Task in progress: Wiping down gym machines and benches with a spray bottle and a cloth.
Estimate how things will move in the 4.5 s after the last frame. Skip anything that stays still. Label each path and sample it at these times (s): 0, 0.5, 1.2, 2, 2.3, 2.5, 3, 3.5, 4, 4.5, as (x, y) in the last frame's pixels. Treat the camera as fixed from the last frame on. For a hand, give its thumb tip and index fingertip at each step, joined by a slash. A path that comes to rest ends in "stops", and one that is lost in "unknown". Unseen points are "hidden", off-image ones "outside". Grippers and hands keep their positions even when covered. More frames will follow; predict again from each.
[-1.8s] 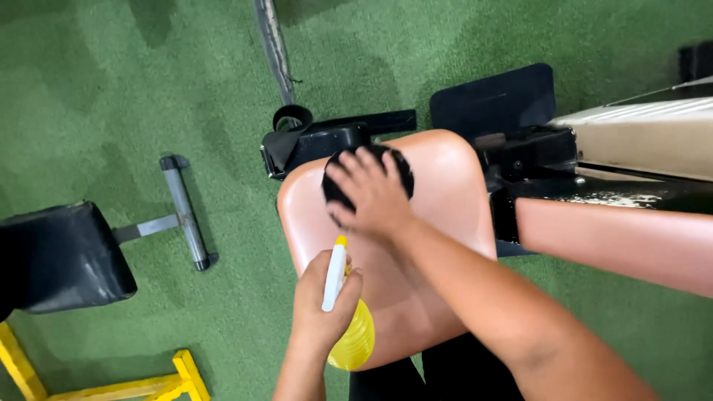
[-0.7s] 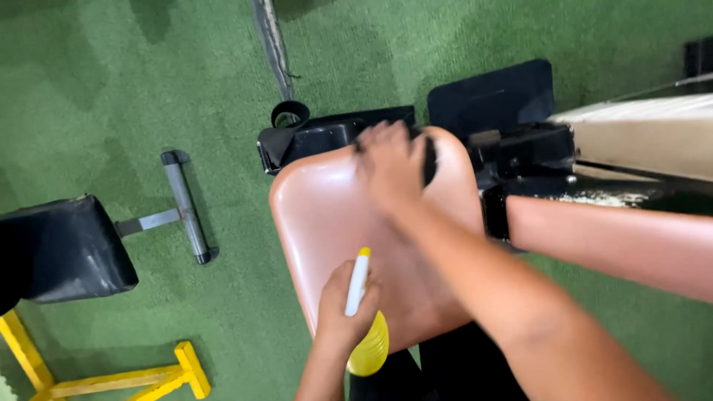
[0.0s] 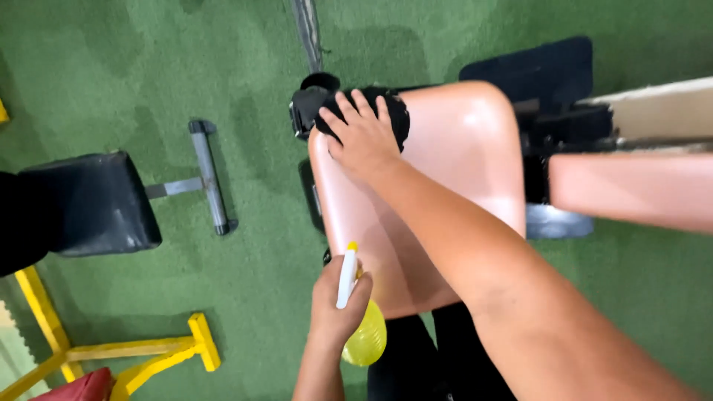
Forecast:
yellow spray bottle with white trigger head: (358, 310) (326, 364) (383, 346) (481, 290) (488, 272) (487, 278) (454, 342) (385, 396) outside (547, 348)
black cleaning cloth: (363, 118) (418, 256) (429, 246) (513, 221) (486, 104) (497, 143) (502, 278) (508, 239) (552, 287) outside
left hand: (365, 281)/(357, 273) (343, 331)/(338, 318) (406, 319)/(403, 305) (503, 261)/(499, 250) (504, 247)/(499, 237) (503, 252)/(496, 243) (481, 315)/(470, 308) (412, 369)/(408, 353) (455, 395)/(444, 374) (589, 319)/(577, 303)
right hand: (329, 153)/(322, 124) (404, 281)/(388, 262) (401, 272)/(403, 237) (490, 231)/(515, 195) (487, 96)/(492, 83) (509, 126)/(498, 123) (490, 278)/(517, 271) (495, 241)/(514, 225) (561, 298)/(573, 277) outside

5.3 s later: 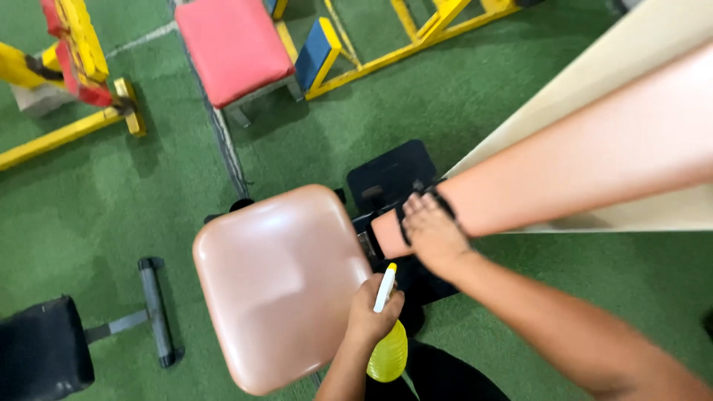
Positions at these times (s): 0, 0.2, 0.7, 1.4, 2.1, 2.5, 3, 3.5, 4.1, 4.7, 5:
yellow spray bottle with white trigger head: (387, 330) (394, 327) (367, 310) (364, 300) (357, 309) (355, 320) (362, 324) (349, 330) (356, 336) (357, 334) (363, 333)
black cleaning cloth: (424, 214) (463, 193) (445, 198) (448, 228) (421, 220) (419, 236) (400, 232) (386, 225) (386, 219) (387, 218) (404, 232)
left hand: (399, 294)/(392, 288) (410, 292)/(403, 285) (393, 278)/(387, 268) (390, 270)/(385, 261) (375, 280)/(369, 272) (374, 288)/(368, 280) (376, 291)/(369, 286) (360, 299)/(355, 295) (367, 303)/(364, 296) (370, 302)/(367, 294) (378, 300)/(370, 293)
right hand: (416, 235)/(410, 215) (442, 224)/(436, 199) (430, 222)/(425, 198) (436, 255)/(426, 227) (413, 247)/(400, 227) (417, 262)/(403, 242) (397, 260)/(386, 243) (375, 249)/(368, 235) (382, 235)/(374, 212) (385, 240)/(381, 223) (407, 260)/(401, 249)

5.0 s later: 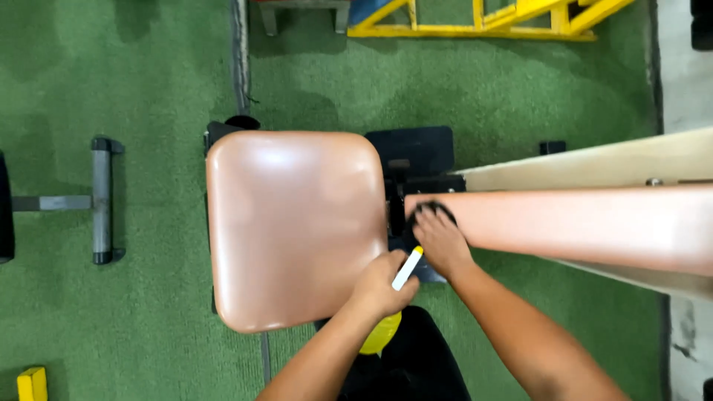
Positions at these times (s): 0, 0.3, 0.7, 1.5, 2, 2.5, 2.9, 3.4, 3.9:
yellow spray bottle with white trigger head: (389, 309) (389, 313) (394, 306) (403, 305) (407, 307) (410, 307) (415, 304) (414, 302) (442, 284)
black cleaning cloth: (431, 219) (430, 210) (447, 199) (467, 236) (476, 207) (500, 203) (540, 217) (544, 243) (543, 238)
left hand: (414, 282)/(405, 272) (416, 284)/(408, 272) (425, 282)/(417, 266) (436, 281)/(433, 267) (442, 287)/(438, 274) (446, 291)/(441, 272) (452, 289)/(446, 273) (452, 289)/(445, 276) (482, 272)/(474, 259)
right hand: (426, 247)/(421, 233) (422, 231)/(419, 206) (446, 210)/(442, 192) (466, 258)/(457, 232) (471, 224)/(472, 202) (490, 216)/(492, 193) (515, 239)/(517, 215) (520, 261)/(524, 246) (530, 258)/(535, 226)

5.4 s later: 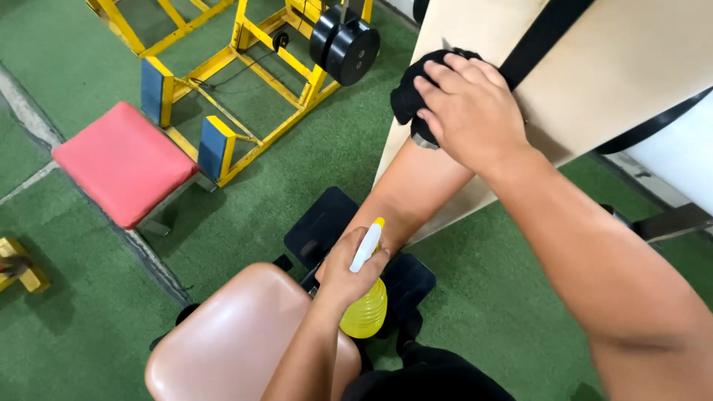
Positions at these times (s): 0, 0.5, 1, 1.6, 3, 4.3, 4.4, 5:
yellow spray bottle with white trigger head: (364, 284) (348, 296) (377, 273) (374, 273) (384, 278) (466, 250) (466, 251) (524, 252)
black cleaning cloth: (432, 91) (475, 146) (445, 176) (432, 181) (440, 113) (558, 91) (544, 149) (680, 69)
left hand: (384, 255)/(378, 247) (369, 266)/(362, 262) (395, 255)/(390, 247) (387, 252)/(384, 246) (399, 247)/(395, 239) (504, 230)/(504, 210) (504, 229)/(504, 209) (565, 239)/(569, 220)
right hand: (428, 116)/(428, 81) (451, 174)/(489, 146) (446, 188)/(459, 167) (425, 199)/(435, 186) (437, 144)/(435, 104) (547, 140)/(539, 99) (536, 187)/(525, 152) (678, 96)/(692, 86)

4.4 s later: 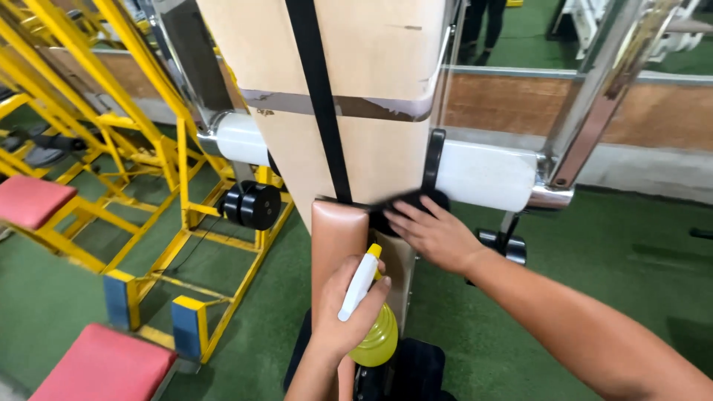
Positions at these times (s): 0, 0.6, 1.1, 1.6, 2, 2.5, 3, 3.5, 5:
yellow spray bottle with white trigger head: (369, 312) (411, 292) (415, 269) (424, 277) (437, 282) (436, 295) (443, 308) (492, 319) (491, 318)
black cleaning cloth: (405, 212) (445, 135) (443, 148) (465, 154) (483, 250) (474, 252) (535, 292) (505, 248) (519, 246)
left hand: (385, 282)/(380, 269) (430, 269)/(426, 255) (432, 247)/(425, 229) (443, 255)/(438, 238) (457, 261)/(453, 245) (457, 277)/(455, 260) (460, 291)/(461, 274) (504, 309)/(500, 281) (496, 310)/(490, 285)
right hand: (417, 238)/(395, 219) (452, 150)/(460, 139) (437, 157)/(448, 137) (457, 166)/(461, 149) (473, 272)/(467, 251) (466, 286)/(453, 259) (533, 310)/(535, 282) (514, 236)/(501, 227) (514, 266)/(516, 250)

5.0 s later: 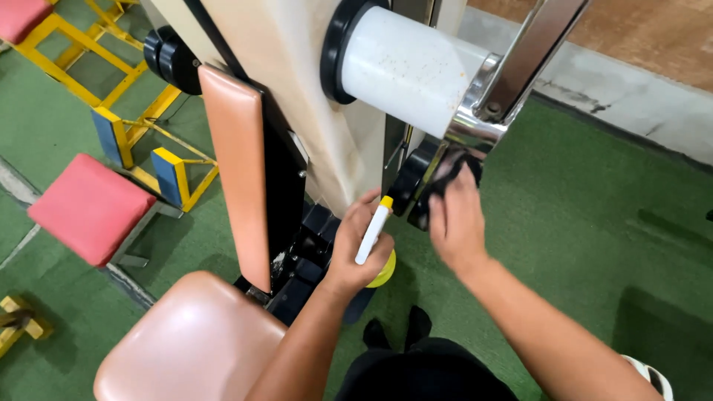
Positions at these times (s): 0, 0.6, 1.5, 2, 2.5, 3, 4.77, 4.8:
yellow spray bottle with white trigger head: (374, 247) (362, 264) (441, 283) (443, 278) (472, 273) (565, 199) outside outside
black cleaning cloth: (448, 180) (395, 201) (449, 199) (444, 213) (446, 165) (473, 181) hidden hidden
left hand: (384, 240)/(387, 214) (367, 255)/(372, 223) (439, 268)/(425, 243) (443, 265)/(432, 241) (473, 260)/(466, 238) (569, 184)/(564, 159) outside outside
right hand: (433, 201)/(443, 184) (393, 240)/(385, 221) (449, 230)/(438, 235) (450, 238)/(442, 237) (444, 139)/(438, 144) (466, 163)/(459, 175) unknown

